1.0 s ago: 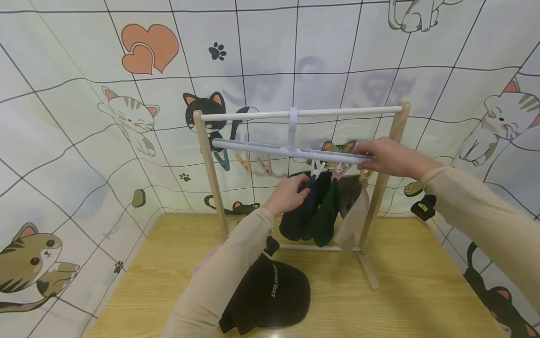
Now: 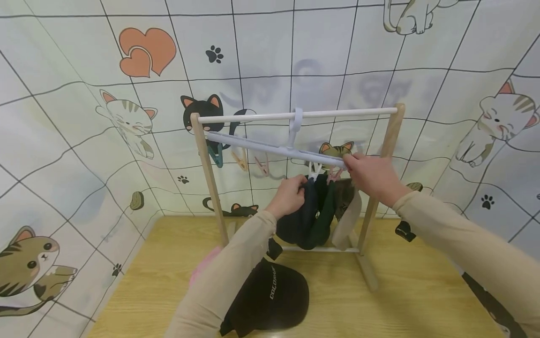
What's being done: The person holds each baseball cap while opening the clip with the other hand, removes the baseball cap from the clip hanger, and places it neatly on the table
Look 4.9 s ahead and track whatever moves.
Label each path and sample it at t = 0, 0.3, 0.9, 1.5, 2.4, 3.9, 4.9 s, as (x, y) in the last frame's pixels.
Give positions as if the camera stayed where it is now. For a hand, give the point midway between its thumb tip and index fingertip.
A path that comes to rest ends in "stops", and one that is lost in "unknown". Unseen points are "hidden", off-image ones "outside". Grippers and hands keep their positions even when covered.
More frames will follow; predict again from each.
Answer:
navy baseball cap: (298, 219) (299, 219) (291, 217) (287, 223) (287, 229) (289, 266) (288, 277)
left hand: (309, 185) (310, 185) (303, 185) (304, 189) (298, 196) (299, 231) (292, 243)
right hand: (352, 169) (340, 174) (328, 179) (315, 173) (310, 170) (328, 169) (358, 169)

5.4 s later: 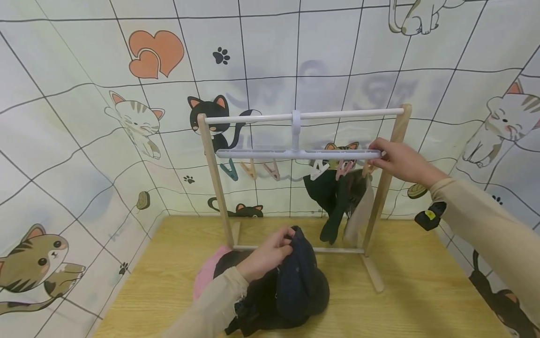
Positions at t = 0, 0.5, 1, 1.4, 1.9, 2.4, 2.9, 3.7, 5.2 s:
navy baseball cap: (297, 280) (296, 286) (297, 288) (292, 288) (288, 289) (285, 290) (286, 289) (291, 291) (291, 291)
left hand: (299, 244) (296, 253) (285, 260) (275, 263) (267, 267) (261, 270) (265, 263) (257, 259) (281, 241)

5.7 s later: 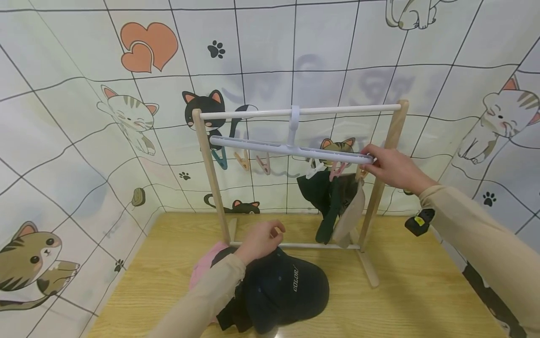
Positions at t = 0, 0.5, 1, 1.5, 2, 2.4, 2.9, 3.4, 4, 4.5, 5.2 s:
dark green baseball cap: (323, 198) (323, 198) (323, 198) (321, 195) (324, 203) (324, 215) (325, 217) (327, 219) (328, 223) (322, 222) (320, 222)
left hand: (287, 234) (307, 225) (324, 218) (336, 201) (335, 198) (333, 199) (336, 199) (335, 197) (338, 198) (332, 198) (331, 200)
right hand: (364, 161) (363, 162) (363, 163) (361, 164) (362, 164) (364, 164) (364, 170) (354, 173) (349, 171) (344, 174) (342, 173)

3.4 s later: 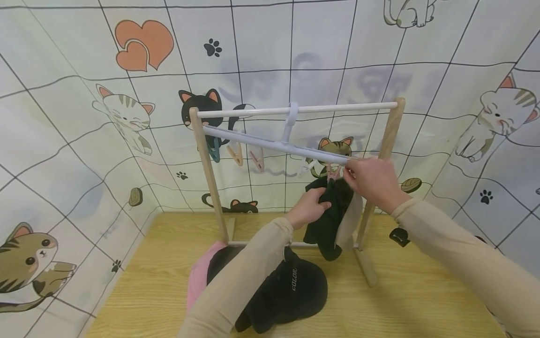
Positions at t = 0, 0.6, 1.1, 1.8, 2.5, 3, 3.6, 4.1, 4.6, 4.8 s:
lavender clip hanger: (285, 147) (292, 153) (292, 155) (294, 153) (295, 153) (296, 154) (298, 151) stops
dark green baseball cap: (326, 219) (326, 222) (320, 222) (319, 222) (318, 226) (310, 238) (306, 242) (301, 244) (297, 244) (297, 246)
left hand: (334, 196) (337, 197) (330, 197) (329, 200) (328, 202) (323, 209) (321, 213) (317, 216) (313, 216) (312, 215)
right hand: (352, 172) (348, 170) (342, 173) (340, 172) (339, 170) (341, 168) (343, 171) (342, 161) (342, 164) (347, 164)

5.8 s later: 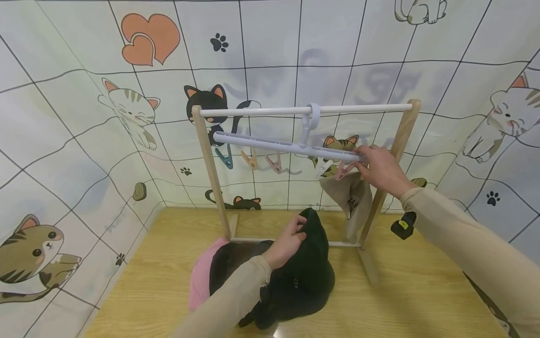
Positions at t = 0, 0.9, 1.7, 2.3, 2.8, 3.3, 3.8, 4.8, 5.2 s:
lavender clip hanger: (303, 148) (302, 148) (303, 148) (302, 148) (302, 149) (297, 149) (297, 149) (288, 149) (286, 150)
dark green baseball cap: (306, 263) (308, 277) (312, 284) (306, 284) (306, 283) (306, 284) (309, 288) stops
left hand: (312, 229) (308, 249) (288, 266) (278, 269) (276, 271) (278, 264) (276, 252) (292, 233) (314, 229)

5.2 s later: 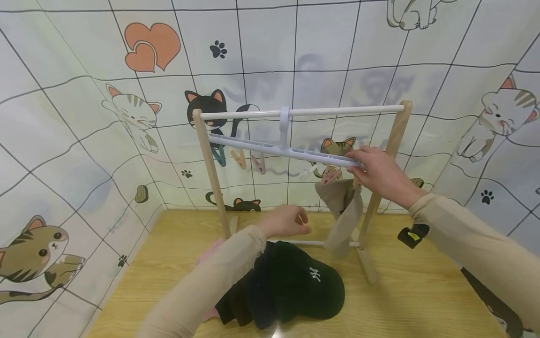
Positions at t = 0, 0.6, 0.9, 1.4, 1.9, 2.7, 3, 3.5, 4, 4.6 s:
beige baseball cap: (343, 209) (343, 209) (340, 217) (338, 223) (333, 231) (331, 233) (328, 234) (325, 236) (325, 242) (323, 245)
left hand: (311, 228) (334, 229) (341, 230) (346, 221) (341, 215) (340, 215) (339, 216) (338, 216) (338, 220) (324, 223)
right hand: (350, 164) (347, 169) (347, 172) (346, 178) (346, 178) (356, 188) (355, 187) (355, 189) (353, 185) (358, 179)

